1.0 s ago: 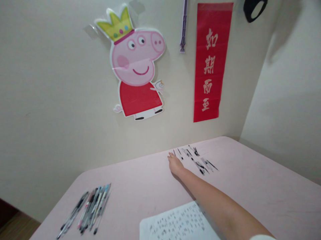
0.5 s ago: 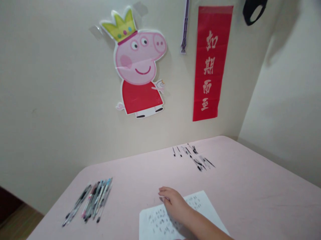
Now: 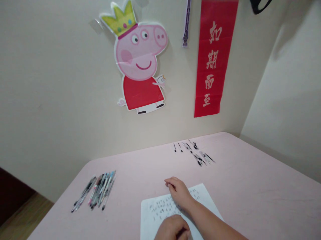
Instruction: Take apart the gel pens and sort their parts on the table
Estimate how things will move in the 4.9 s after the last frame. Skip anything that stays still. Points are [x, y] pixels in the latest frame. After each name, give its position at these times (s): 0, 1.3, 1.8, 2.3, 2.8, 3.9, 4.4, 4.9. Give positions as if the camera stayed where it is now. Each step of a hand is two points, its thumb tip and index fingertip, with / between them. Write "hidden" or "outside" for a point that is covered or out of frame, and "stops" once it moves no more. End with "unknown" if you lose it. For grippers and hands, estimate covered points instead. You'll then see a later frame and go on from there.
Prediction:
white gel pen barrel: hidden hidden hidden [98, 190] [150, 177] [158, 186] [152, 191] [150, 191]
translucent light blue pen cap: hidden hidden hidden hidden [155, 165] [167, 182] [166, 184] [169, 179]
left hand: [188, 234]/[190, 235] [102, 194]/[99, 193] [102, 195]/[100, 196] [100, 195]/[96, 195] [145, 186]/[145, 185] [164, 186]/[166, 186] [161, 187]/[165, 188] [160, 186]/[162, 183]
right hand: [170, 185]/[163, 183] [172, 189]/[164, 184] [173, 188]/[164, 184] [173, 189]/[164, 184] [172, 182]/[167, 177] [166, 181]/[166, 179] [166, 184]/[164, 183] [168, 179]/[168, 178]

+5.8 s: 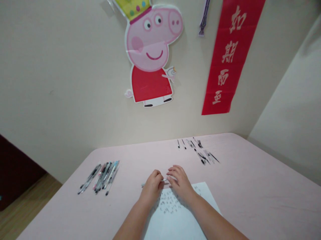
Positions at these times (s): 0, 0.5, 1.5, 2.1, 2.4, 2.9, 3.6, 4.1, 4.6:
white gel pen barrel: [153, 183] [155, 183] [155, 182] [155, 182] [155, 182] [152, 180] [150, 176] [144, 173] [167, 173]
thin gel pen refill: hidden hidden hidden hidden hidden hidden [165, 177] [175, 166] [174, 167]
left hand: [161, 183]/[165, 184] [164, 182]/[167, 186] [165, 181]/[167, 185] [165, 181]/[167, 184] [164, 181]/[167, 183] [160, 179]/[164, 180] [156, 178]/[161, 178] [148, 177]/[153, 175] [177, 184]/[177, 183]
right hand: [169, 177]/[166, 176] [170, 181]/[168, 184] [170, 180]/[167, 183] [170, 181]/[167, 180] [169, 180]/[167, 181] [175, 177]/[168, 173] [172, 179]/[168, 179] [184, 169]/[182, 170] [183, 171]/[179, 169]

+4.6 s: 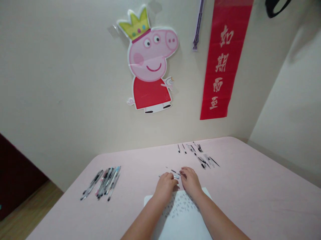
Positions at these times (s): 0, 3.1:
white gel pen barrel: [168, 177] [168, 146]
right hand: [184, 176]/[179, 174] [165, 155]/[166, 154]

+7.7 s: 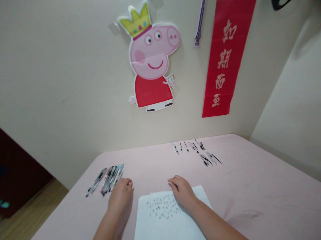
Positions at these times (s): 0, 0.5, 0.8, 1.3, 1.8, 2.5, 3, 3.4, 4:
clear gel pen barrel: [119, 179] [120, 179] [121, 178] [160, 174] [162, 181] [155, 189] [153, 190] stops
clear pen cap: hidden hidden hidden [168, 166] [172, 178] [167, 184] stops
left hand: [131, 183]/[132, 183] [117, 184]/[116, 185] [116, 185]/[116, 186] [155, 179]/[157, 179] [158, 186]/[163, 184] [164, 186]/[166, 188] [164, 187]/[165, 191] stops
right hand: [172, 184]/[167, 184] [172, 183]/[167, 183] [172, 183]/[167, 183] [174, 173]/[173, 167] [170, 177]/[170, 176] [170, 186]/[166, 185] [169, 187]/[165, 187] stops

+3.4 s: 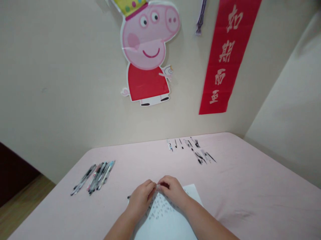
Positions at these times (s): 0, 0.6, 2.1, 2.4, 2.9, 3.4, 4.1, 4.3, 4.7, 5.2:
clear gel pen barrel: [143, 191] [143, 192] [141, 175] [146, 178] [150, 177] stops
clear pen cap: [158, 185] [158, 185] [166, 174] [165, 174] hidden hidden hidden hidden hidden hidden
left hand: [154, 189]/[157, 192] [154, 189]/[156, 193] [145, 176]/[147, 173] [142, 171]/[144, 171] [146, 177]/[146, 171] stops
right hand: [159, 187]/[157, 187] [160, 187]/[157, 187] [171, 175]/[168, 173] [168, 174]/[165, 173] [163, 176]/[162, 185] stops

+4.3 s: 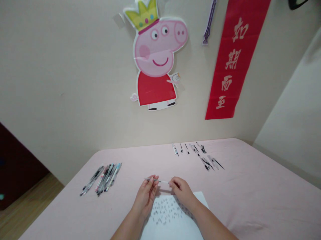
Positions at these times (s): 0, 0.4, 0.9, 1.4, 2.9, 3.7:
clear gel pen barrel: [158, 181] [158, 181] [158, 181] [158, 181] [151, 179] [134, 176]
left hand: [153, 180]/[153, 177] [153, 180]/[153, 177] [153, 179]/[153, 177] [153, 179]/[152, 177] [154, 177]/[152, 178] [133, 174]/[134, 174]

